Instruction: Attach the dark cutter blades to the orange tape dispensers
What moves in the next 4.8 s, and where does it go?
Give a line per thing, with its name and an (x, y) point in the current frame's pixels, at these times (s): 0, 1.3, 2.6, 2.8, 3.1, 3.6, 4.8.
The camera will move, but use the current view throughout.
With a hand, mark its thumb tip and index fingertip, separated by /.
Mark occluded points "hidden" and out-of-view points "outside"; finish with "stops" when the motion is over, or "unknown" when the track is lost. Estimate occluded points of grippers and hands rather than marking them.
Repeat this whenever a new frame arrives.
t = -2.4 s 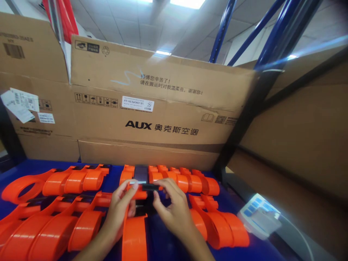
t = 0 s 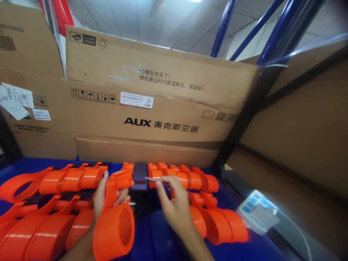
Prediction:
orange tape dispenser: (114, 221) (147, 183) (111, 176) stops
orange tape dispenser: (91, 177) (91, 177) (95, 177) (95, 177) (94, 167) (133, 192) (143, 220)
dark blue clip: hidden hidden hidden hidden (106, 158) (148, 164) (154, 182)
black cutter piece: hidden hidden hidden hidden hidden (141, 157) (147, 177)
left hand: (110, 170)/(126, 179) (150, 205)/(136, 169) (88, 184)/(108, 162) (89, 185)/(107, 164) (86, 175)/(104, 156) (123, 205)/(142, 183) (143, 180)/(140, 170)
right hand: (160, 183)/(157, 184) (156, 201)/(156, 193) (168, 190)/(160, 189) (168, 190)/(160, 188) (167, 190)/(159, 189) (161, 180)/(157, 170) (151, 189)/(147, 193)

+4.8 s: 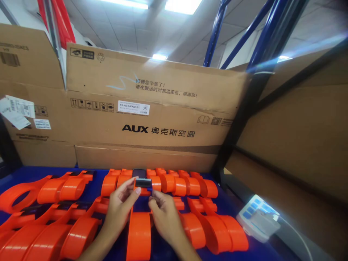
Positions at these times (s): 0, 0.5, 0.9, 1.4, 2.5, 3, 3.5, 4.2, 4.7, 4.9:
orange tape dispenser: (139, 228) (138, 227) hidden hidden (140, 241) (133, 235) (137, 236) (137, 241) (130, 235) (130, 236)
dark blue clip: (151, 188) (149, 185) hidden hidden (151, 197) (144, 189) (146, 190) (149, 197) (158, 196) hidden
black cutter piece: (144, 183) (140, 179) hidden hidden (141, 192) (137, 186) (138, 188) (139, 191) (133, 185) (135, 187)
right hand: (148, 196)/(144, 200) (147, 195)/(141, 197) (142, 207)/(138, 202) (141, 216)/(140, 219) (152, 198)/(145, 182) (150, 200)/(145, 178) (152, 201)/(145, 185) (151, 199)/(146, 191) (160, 194)/(157, 196) (159, 199)/(156, 198)

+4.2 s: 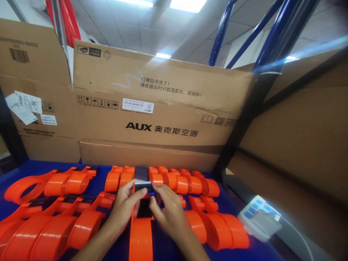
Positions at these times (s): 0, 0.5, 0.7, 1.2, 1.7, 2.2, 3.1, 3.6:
orange tape dispenser: (141, 233) (134, 228) (134, 229) (139, 233) (131, 227) (130, 226) (132, 227) (133, 228)
dark blue clip: (152, 193) (160, 193) hidden hidden hidden hidden hidden hidden
black cutter piece: (142, 187) (137, 181) (138, 183) (141, 186) (154, 182) (145, 200) (141, 198) hidden
left hand: (147, 187)/(146, 187) (140, 180)/(140, 181) (141, 181)/(139, 184) (146, 184)/(144, 184) (135, 176)/(137, 184) (132, 175)/(135, 182) (134, 177)/(137, 182) (137, 179)/(137, 183)
right hand: (154, 195)/(149, 188) (162, 191)/(160, 193) (162, 196)/(159, 195) (151, 194)/(146, 183) (160, 188)/(157, 181) (153, 206)/(145, 201) (146, 199)/(142, 194) (153, 191)/(146, 187)

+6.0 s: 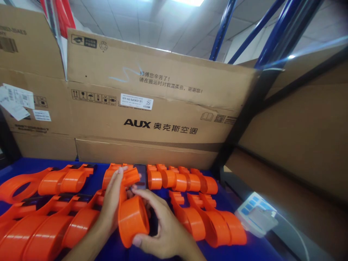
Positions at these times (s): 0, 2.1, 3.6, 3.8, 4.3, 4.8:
orange tape dispenser: (132, 215) (94, 179) stops
orange tape dispenser: (73, 181) hidden (151, 213) (143, 221) (138, 228) (139, 228)
dark blue clip: hidden hidden (161, 172) (152, 180) (152, 189) (151, 189)
black cutter piece: hidden hidden (152, 169) (144, 175) (144, 183) (144, 182)
right hand: (136, 240)/(137, 187) (168, 190)/(151, 181) (158, 181)/(160, 174) (151, 185)/(153, 183) (148, 195)/(146, 198) (150, 197)/(149, 202)

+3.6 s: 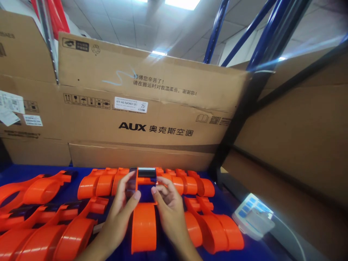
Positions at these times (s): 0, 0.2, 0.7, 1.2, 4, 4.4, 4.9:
orange tape dispenser: (144, 221) (136, 230) (132, 237) (133, 237) (110, 234) (126, 242) (128, 241)
dark blue clip: (156, 176) (146, 186) (147, 195) (146, 194) (135, 184) (147, 193) (144, 194)
black cutter piece: (147, 173) (139, 180) (139, 188) (139, 187) (124, 179) (136, 190) (135, 191)
left hand: (135, 190)/(134, 173) (134, 187)/(134, 178) (136, 193)/(136, 181) (135, 191)/(135, 178) (118, 181)/(119, 182) (132, 192)/(132, 184) (139, 196)/(137, 188)
right hand: (152, 187)/(155, 179) (146, 191)/(148, 188) (143, 201)/(140, 204) (145, 203)/(144, 208) (135, 217)/(134, 222) (143, 202)/(146, 181) (145, 202)/(144, 179)

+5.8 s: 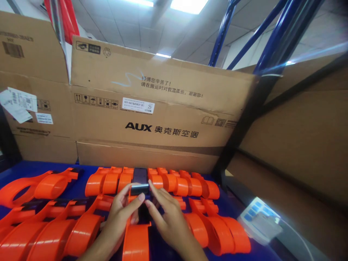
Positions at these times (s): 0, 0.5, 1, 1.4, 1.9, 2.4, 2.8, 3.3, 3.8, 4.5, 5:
orange tape dispenser: (136, 237) (137, 237) (138, 236) (137, 238) (136, 238) (137, 240) (137, 242) (131, 240) (131, 239) (134, 241) (129, 237)
dark blue clip: (149, 192) (150, 194) (148, 194) (148, 194) (148, 194) (150, 197) (152, 198) (163, 189) (160, 197) hidden hidden
black cutter piece: (140, 188) (140, 191) (140, 190) (139, 191) (139, 191) (141, 192) (142, 195) (139, 191) (138, 191) (139, 193) (150, 189)
left hand: (144, 193)/(141, 191) (145, 192)/(142, 190) (144, 192)/(142, 190) (143, 192)/(143, 190) (144, 192)/(142, 193) (142, 192)/(142, 195) (144, 194)/(144, 195) (141, 192)/(139, 192) (140, 191)/(137, 194) (142, 191)/(142, 190) (134, 188)/(134, 188)
right hand: (150, 202)/(148, 178) (154, 201)/(148, 181) (154, 203)/(148, 181) (154, 203)/(149, 181) (154, 204)/(148, 182) (151, 203)/(150, 188) (153, 206)/(149, 192) (165, 188)/(159, 190) (162, 199)/(155, 192) (150, 201)/(144, 191) (157, 192)/(152, 183)

